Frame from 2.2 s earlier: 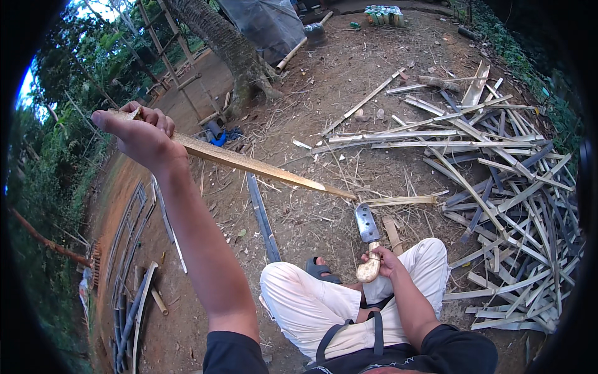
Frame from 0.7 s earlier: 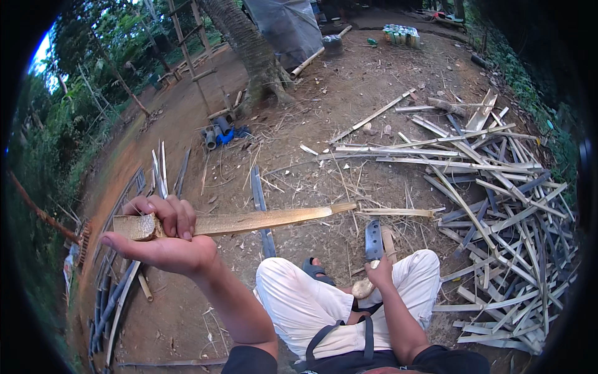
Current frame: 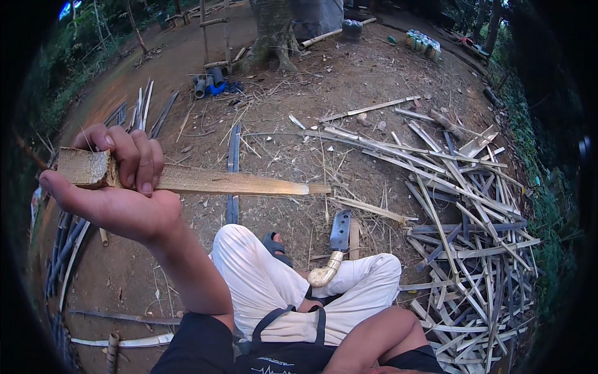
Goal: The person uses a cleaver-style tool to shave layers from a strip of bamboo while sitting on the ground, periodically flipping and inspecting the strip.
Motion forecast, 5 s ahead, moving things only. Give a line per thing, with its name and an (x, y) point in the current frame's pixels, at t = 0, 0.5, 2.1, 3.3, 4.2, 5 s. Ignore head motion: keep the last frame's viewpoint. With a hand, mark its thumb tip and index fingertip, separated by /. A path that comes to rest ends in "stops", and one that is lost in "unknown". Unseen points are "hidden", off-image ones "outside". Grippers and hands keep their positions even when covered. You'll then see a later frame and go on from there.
long bamboo strip: (224, 183) (215, 188) (227, 246) (247, 259) (246, 265) (253, 247)
cleaver with wooden handle: (338, 241) (338, 241) (287, 234) (253, 288) (283, 245) (327, 213)
left hand: (42, 179)/(108, 143) (46, 200)/(100, 165) (86, 331)/(117, 297) outside/(148, 349) outside/(159, 352) (115, 373)/(145, 339)
right hand: (283, 308)/(283, 296) (317, 263)/(319, 252) (306, 275)/(319, 255) (298, 309)/(303, 298) (312, 270)/(320, 265) (340, 239)/(346, 236)

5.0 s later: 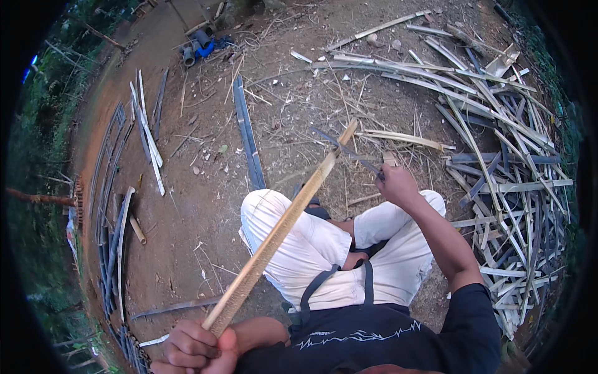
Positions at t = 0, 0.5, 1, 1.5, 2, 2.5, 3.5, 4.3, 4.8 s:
long bamboo strip: (278, 234) (269, 216) (283, 210) (280, 202) (281, 200) (275, 192) (265, 189) (259, 206) (247, 221)
cleaver with wooden handle: (360, 159) (347, 153) (339, 164) (357, 142) (334, 161) (375, 129) (349, 157) (328, 178) (320, 194)
left hand: outside outside/(154, 350) outside/(169, 367) outside/(151, 354) (124, 373)/(149, 348) (113, 348)/(139, 331) (105, 320)/(126, 303) (123, 348)/(147, 330) (123, 340)/(149, 325)
right hand: (378, 183)/(384, 178) (370, 171)/(375, 163) (364, 177)/(367, 168) (376, 154)/(381, 150) (358, 176)/(365, 168) (378, 141)/(384, 146) (360, 158)/(354, 170) (345, 182)/(341, 196) (337, 201)/(332, 213)

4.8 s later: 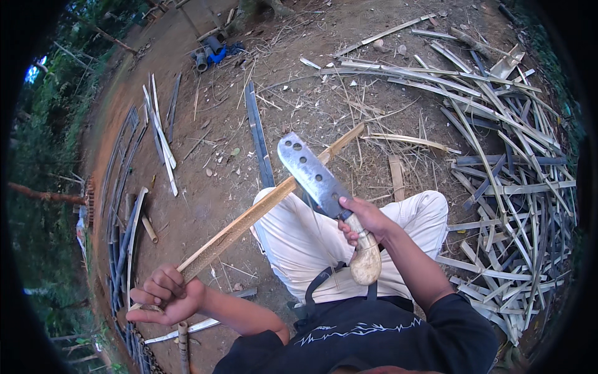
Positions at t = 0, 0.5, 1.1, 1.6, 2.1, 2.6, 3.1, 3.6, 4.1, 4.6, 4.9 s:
long bamboo strip: (257, 211) (255, 212) (257, 209) (256, 207) (256, 210) (253, 215) (253, 217) (243, 230) (229, 251) (213, 276) (210, 274)
cleaver with wooden handle: (327, 192) (341, 179) (357, 174) (346, 171) (354, 164) (344, 171) (341, 175) (321, 201) (330, 198) (309, 223) (292, 232)
left hand: (129, 318)/(157, 304) (125, 309)/(150, 294) (124, 311)/(151, 294) (122, 305)/(148, 291) (126, 313)/(152, 296) (126, 313)/(152, 296) (134, 320)/(159, 301) (139, 331)/(162, 306) (147, 335)/(158, 305) (150, 332)/(132, 285) (147, 327)/(121, 268)
right hand: (342, 198)/(338, 210) (352, 184)/(348, 197) (366, 175)/(362, 185) (357, 174)/(354, 185) (359, 169)/(355, 176) (354, 173)/(350, 182) (348, 177)/(344, 191) (327, 205)/(322, 214) (339, 201)/(332, 215) (324, 228)/(317, 241) (306, 237)/(300, 252)

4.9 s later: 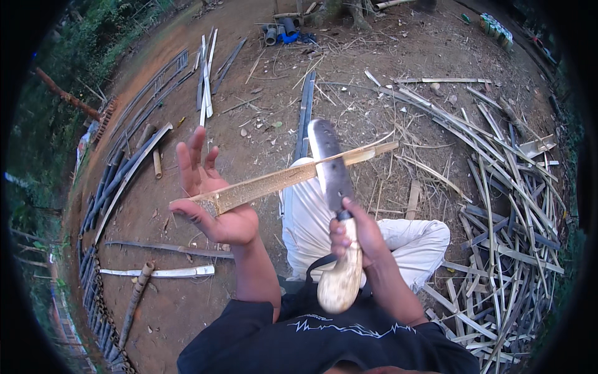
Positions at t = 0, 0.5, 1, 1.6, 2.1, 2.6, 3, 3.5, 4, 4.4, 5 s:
long bamboo strip: (276, 181) (263, 193) (255, 189) (380, 44) (438, 46) (478, 73) (439, 84) (364, 166) (359, 214) (334, 235) (341, 243)
cleaver with wooden handle: (336, 192) (317, 199) (325, 196) (450, 168) (440, 153) (474, 122) (430, 161) (405, 201) (412, 178) (378, 201) (402, 184)
left hand: (169, 213)/(176, 142) (180, 211)/(166, 151) (180, 199)/(170, 128) unknown
right hand: (347, 200)/(335, 213) (334, 204)/(322, 224) (341, 196)/(340, 219) (419, 179)/(432, 180) (403, 186)/(418, 175) (430, 129)/(443, 127) (425, 166)/(417, 174) (414, 233)/(417, 212) (436, 197)/(439, 183) (406, 203)/(408, 202) (421, 193)/(423, 192)

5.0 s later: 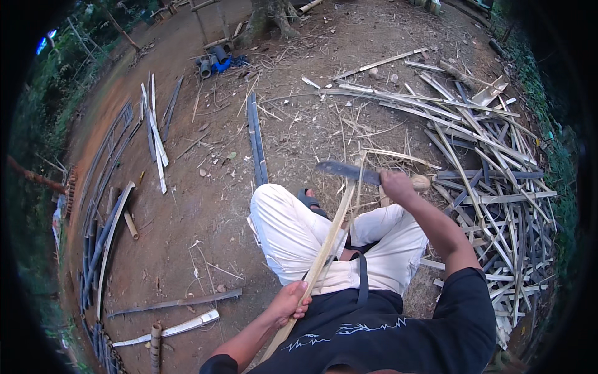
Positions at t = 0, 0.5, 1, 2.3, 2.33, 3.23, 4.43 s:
long bamboo strip: (323, 252) (312, 242) (319, 227) (336, 206) (335, 209) (338, 205) (326, 222)
cleaver with wooden handle: (364, 176) (353, 193) (352, 185) (383, 165) (386, 166) (381, 155) (328, 243)
left hand: (306, 280)/(310, 287) (307, 243)/(311, 251) (309, 242)/(311, 251) (324, 225)/(331, 227) (326, 224)/(332, 225) (294, 299)/(285, 289) (311, 280)/(316, 286)
right hand: (385, 177)/(387, 177) (370, 202)/(371, 197) (371, 191)/(371, 190) (368, 179)/(371, 186) (368, 176)/(371, 183) (364, 157)/(366, 164) (359, 250)/(360, 244)

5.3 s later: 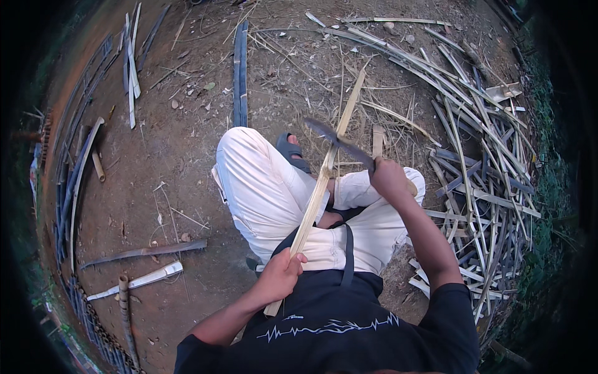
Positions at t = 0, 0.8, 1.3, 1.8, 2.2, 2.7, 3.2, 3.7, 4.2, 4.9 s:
long bamboo strip: (322, 182) (298, 198) (257, 181) (257, 106) (270, 97) (285, 69) (263, 98) (274, 152) (280, 146) (273, 146)
cleaver with wooden handle: (353, 151) (355, 139) (376, 145) (377, 119) (386, 131) (430, 135) (383, 131) (392, 116) (340, 149) (396, 156)
left hand: (300, 254)/(303, 261) (266, 259)/(279, 263) (151, 184)/(244, 185) (77, 155)/(137, 120) (81, 155)/(136, 127) (75, 75)/(130, 66) (89, 130)/(132, 123) (132, 244)/(178, 218) (134, 225)/(178, 213) (129, 214)/(167, 207)
right hand: (370, 175)/(373, 174) (368, 153)/(375, 151) (373, 170)/(388, 166) (363, 138)/(370, 143) (381, 151)/(393, 148) (412, 362)/(452, 371) (377, 146)/(385, 149) (383, 132)/(392, 136) (325, 206)/(330, 191) (351, 221)/(364, 198)

